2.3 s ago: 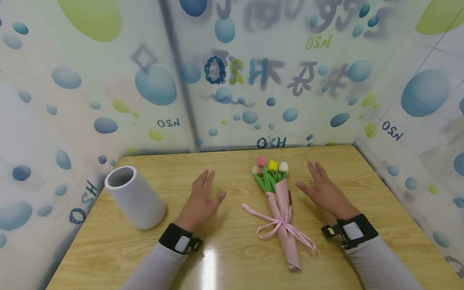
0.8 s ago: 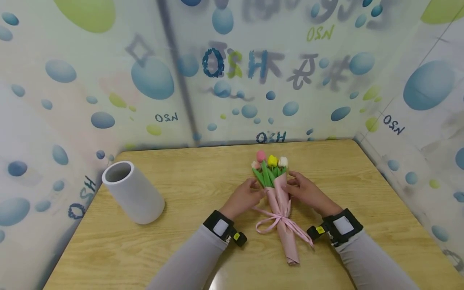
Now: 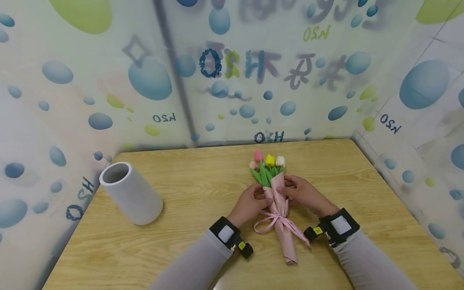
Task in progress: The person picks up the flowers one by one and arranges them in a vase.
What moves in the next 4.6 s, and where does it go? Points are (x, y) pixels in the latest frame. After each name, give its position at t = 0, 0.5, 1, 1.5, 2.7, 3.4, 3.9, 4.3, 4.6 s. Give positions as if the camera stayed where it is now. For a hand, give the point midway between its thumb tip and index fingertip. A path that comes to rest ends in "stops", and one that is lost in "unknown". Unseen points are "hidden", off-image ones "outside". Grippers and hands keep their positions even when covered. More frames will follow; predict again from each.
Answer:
tulip bouquet in pink wrapping: (277, 201) (276, 202) (267, 203) (257, 203) (245, 195) stops
pink ribbon: (278, 217) (277, 217) (268, 219) (257, 218) (245, 209) stops
left hand: (264, 193) (262, 193) (256, 194) (246, 193) (233, 186) (228, 184) (221, 190) (228, 200) (228, 203)
right hand: (275, 183) (273, 184) (266, 185) (258, 187) (248, 179) (252, 178) (254, 184) (250, 203) (250, 207)

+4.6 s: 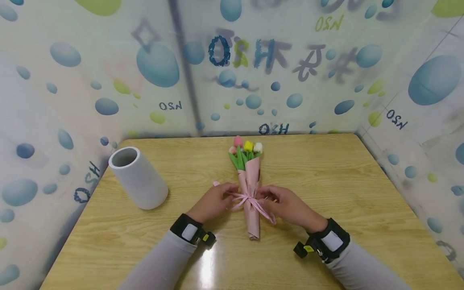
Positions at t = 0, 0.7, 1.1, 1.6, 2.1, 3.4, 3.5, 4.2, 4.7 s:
right hand: (255, 197) (251, 207) (251, 209) (249, 211) (252, 209) (258, 210) (259, 210) (262, 210) (266, 211)

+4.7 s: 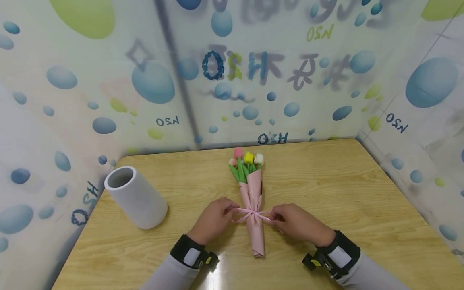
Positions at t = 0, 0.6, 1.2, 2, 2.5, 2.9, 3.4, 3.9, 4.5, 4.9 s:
right hand: (268, 224) (270, 224) (273, 224) (277, 223) (277, 223) (279, 222) (280, 221) (283, 221) (263, 211) (254, 215)

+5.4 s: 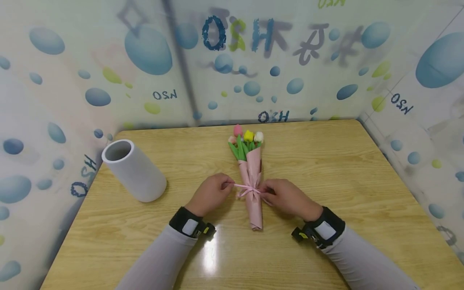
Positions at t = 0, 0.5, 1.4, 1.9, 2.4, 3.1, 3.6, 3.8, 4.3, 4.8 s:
left hand: (229, 186) (228, 186) (221, 185) (208, 189) (200, 194) (234, 191) (242, 194) (240, 194) (237, 194) (230, 193)
right hand: (258, 197) (266, 198) (275, 200) (274, 200) (270, 199) (259, 194) (259, 193) (259, 193) (260, 193) (264, 194)

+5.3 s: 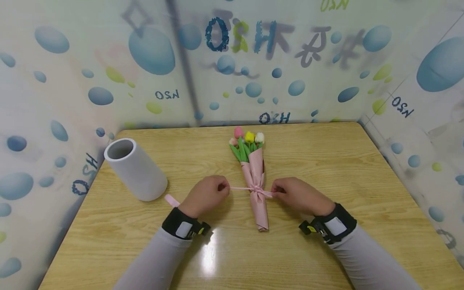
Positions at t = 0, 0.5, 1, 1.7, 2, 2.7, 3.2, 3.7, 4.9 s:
left hand: (224, 191) (211, 184) (194, 183) (189, 183) (187, 182) (222, 181) (240, 194) stops
right hand: (270, 196) (276, 193) (285, 189) (292, 187) (292, 188) (265, 180) (253, 190) stops

